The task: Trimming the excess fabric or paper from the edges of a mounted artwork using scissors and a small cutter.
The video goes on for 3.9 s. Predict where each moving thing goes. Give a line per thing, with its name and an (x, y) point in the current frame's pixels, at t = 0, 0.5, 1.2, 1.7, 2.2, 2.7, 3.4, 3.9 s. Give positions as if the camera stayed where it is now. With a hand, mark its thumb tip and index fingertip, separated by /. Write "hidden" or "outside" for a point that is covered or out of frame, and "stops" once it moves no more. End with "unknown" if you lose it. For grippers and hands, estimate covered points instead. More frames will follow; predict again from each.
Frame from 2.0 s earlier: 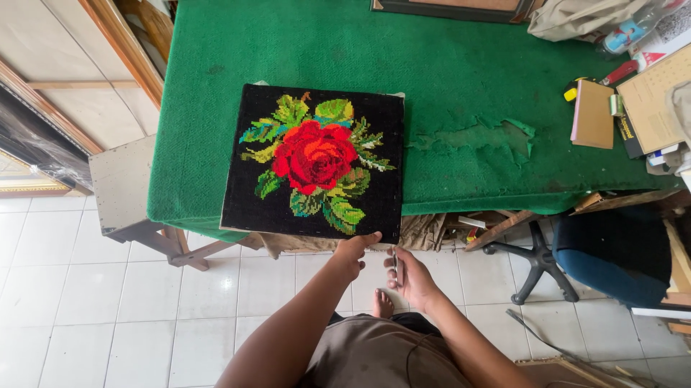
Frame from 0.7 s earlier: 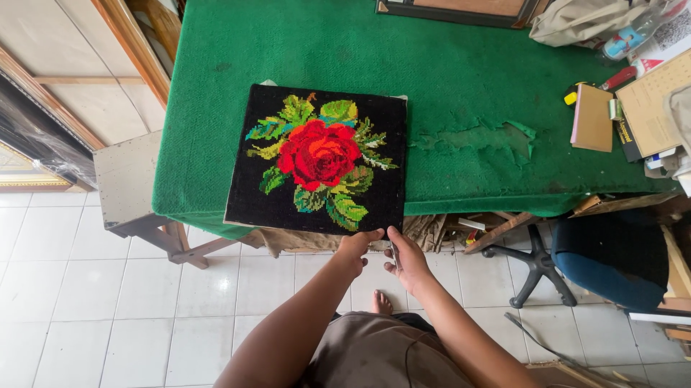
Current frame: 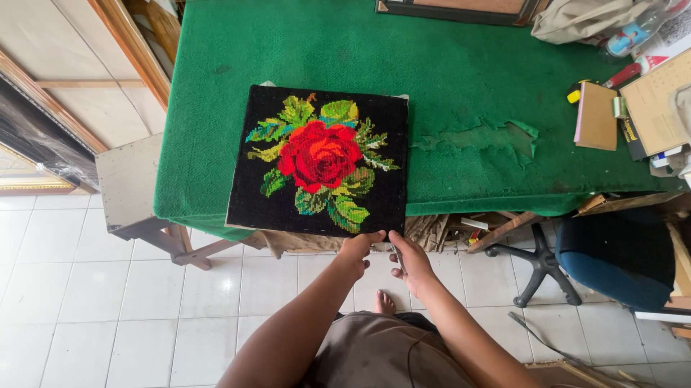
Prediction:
rose embroidery on black mounted board: (320, 162) (319, 161) (320, 157) (321, 160) (322, 158) (358, 162) (348, 159) (339, 158)
small metal stapler with orange tip: (399, 259) (396, 253) (405, 258) (411, 262) (419, 230) (404, 251) (426, 249) (424, 242)
left hand: (386, 233)/(367, 238) (399, 229)/(379, 245) (414, 236)/(397, 242) (375, 234)/(363, 233) (360, 237)/(355, 233) (283, 217)/(296, 213) (352, 230)/(354, 228) (308, 223)/(308, 224)
right hand: (388, 231)/(390, 242) (391, 230)/(386, 233) (390, 232)/(386, 240) (394, 257)/(394, 247) (415, 213)/(408, 211) (405, 221)/(406, 231) (435, 223)/(426, 225) (403, 228)/(405, 233)

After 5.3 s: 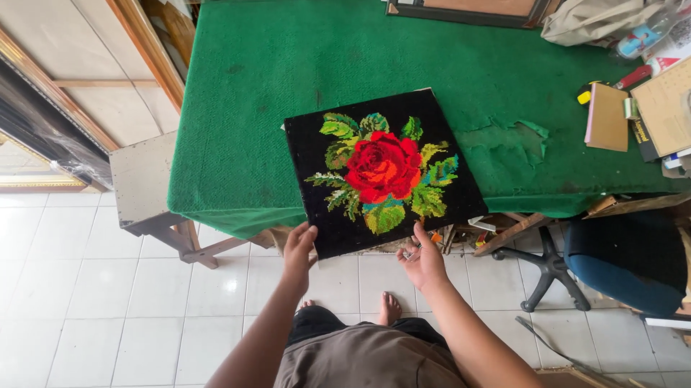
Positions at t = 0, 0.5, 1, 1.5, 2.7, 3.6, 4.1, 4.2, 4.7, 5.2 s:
rose embroidery on black mounted board: (383, 170) (381, 169) (376, 171) (373, 171) (369, 169) stops
small metal stapler with orange tip: (411, 252) (366, 260) (363, 260) (356, 263) (341, 263) (343, 263) (333, 264) (335, 262) (335, 262) (344, 261)
left hand: (315, 227)/(308, 225) (338, 260)/(330, 263) (333, 265)/(316, 256) (316, 262)/(309, 259) (311, 256)/(315, 249) (315, 246)/(308, 245) (310, 251)/(306, 240) (310, 250)/(305, 239) (312, 245)/(305, 237) (314, 246)/(305, 246)
right hand: (418, 222)/(417, 238) (343, 256)/(354, 258) (342, 253)/(351, 256) (337, 254)/(346, 255) (317, 249)/(328, 255) (321, 251)/(327, 255) (310, 247)/(317, 254) (311, 247)/(319, 253) (313, 246)/(323, 254) (318, 251)/(331, 252)

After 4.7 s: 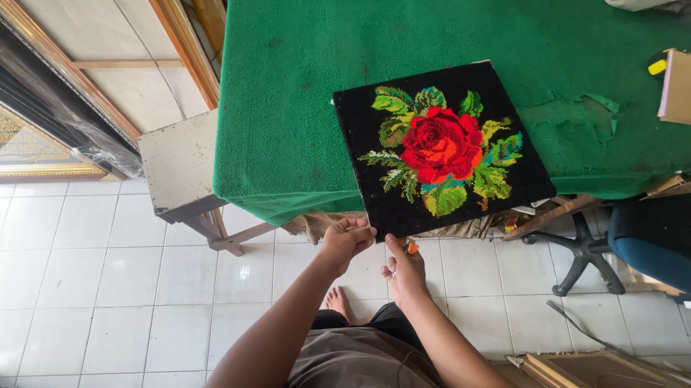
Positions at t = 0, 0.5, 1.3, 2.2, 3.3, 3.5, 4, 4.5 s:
rose embroidery on black mounted board: (441, 148) (440, 146) (437, 145) (438, 145) (437, 141) (433, 140) (443, 137) (434, 131)
small metal stapler with orange tip: (408, 250) (411, 249) (381, 256) hidden (450, 240) (493, 243) (557, 228) (538, 198)
left hand: (376, 232)/(366, 223) (380, 234)/(369, 234) (382, 231)/(364, 228) (386, 222)/(376, 239) (368, 221)/(360, 230) (356, 213)/(347, 223) (469, 196)/(460, 201) (447, 185)/(450, 189)
right hand: (384, 234)/(392, 242) (383, 238)/(394, 239) (383, 235)/(373, 240) (378, 228)/(374, 242) (437, 223)/(435, 236) (485, 224)/(479, 233) (546, 212)/(536, 220) (518, 193)/(520, 208)

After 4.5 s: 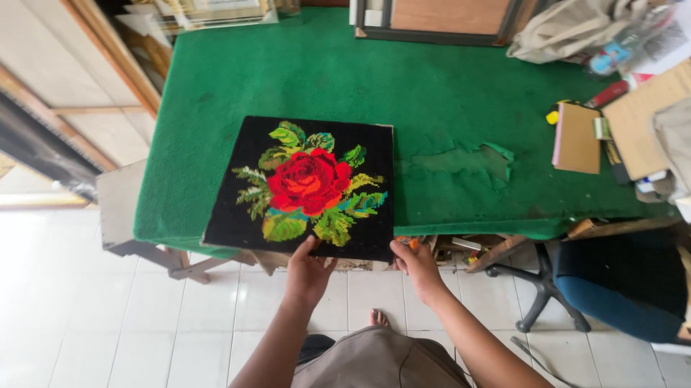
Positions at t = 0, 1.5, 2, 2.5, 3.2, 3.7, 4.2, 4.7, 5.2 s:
rose embroidery on black mounted board: (307, 184) (288, 186) stops
small metal stapler with orange tip: (410, 246) (383, 265) (379, 261) (383, 270) (373, 272) (384, 275) (374, 275) (376, 268) (380, 283)
left hand: (314, 235)/(318, 239) (330, 257)/(336, 262) (342, 272)/(338, 265) (347, 275)/(340, 269) (350, 257)/(347, 268) (347, 258)/(347, 262) (349, 258)/(340, 266) (348, 260)/(334, 263) (348, 262)/(332, 268)
right hand: (392, 241)/(396, 255) (356, 261)/(358, 267) (351, 258)/(362, 267) (353, 276)/(364, 261) (355, 270)/(355, 273) (357, 271)/(363, 272) (350, 261)/(355, 270) (350, 264)/(363, 269) (361, 263)/(359, 267)

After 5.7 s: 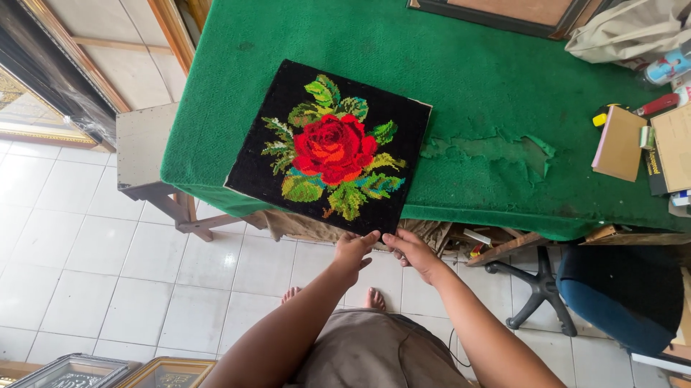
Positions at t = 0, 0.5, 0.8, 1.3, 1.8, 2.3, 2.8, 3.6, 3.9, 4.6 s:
rose embroidery on black mounted board: (333, 149) (332, 147) (334, 149) (338, 147) (338, 145) (338, 139) (342, 137) (345, 149) (346, 129) (331, 64)
small metal stapler with orange tip: (401, 254) (405, 257) (407, 258) (439, 183) (465, 165) stops
left hand: (380, 232)/(362, 236) (397, 223)/(392, 239) (400, 239)/(381, 242) (417, 235)/(420, 227) (410, 218)/(404, 191) (368, 146)/(367, 131) (345, 99)/(343, 82) (268, 73)/(256, 72) (261, 60)/(256, 57) (219, 51)/(221, 34)
right hand: (385, 235)/(388, 242) (387, 230)/(388, 242) (390, 240)/(389, 243) (435, 191)/(443, 178) (399, 206)/(399, 225) (421, 145)/(433, 136) (352, 113)/(371, 90) (408, 96)/(430, 92) (423, 74)/(433, 68) (412, 76)/(416, 59)

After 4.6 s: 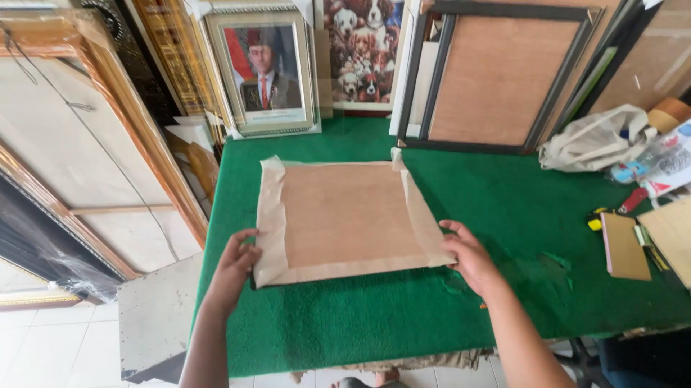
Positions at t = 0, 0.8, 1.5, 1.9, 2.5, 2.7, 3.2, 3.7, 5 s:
rose embroidery on black mounted board: (348, 219) (395, 174) stops
left hand: (256, 253)/(255, 234) (347, 286)/(336, 267) (564, 291)/(557, 270) (598, 264)/(592, 247) (624, 150)/(642, 139) (630, 178)/(611, 182) (588, 108)/(602, 97) (598, 114)/(593, 95) (607, 97)/(605, 83)
right hand: (443, 244)/(441, 225) (443, 276)/(455, 261) (652, 294)/(647, 285) outside (659, 180)/(650, 173) (675, 140)/(660, 139) (625, 143)/(628, 136) (601, 131)/(595, 123) (623, 134)/(616, 128)

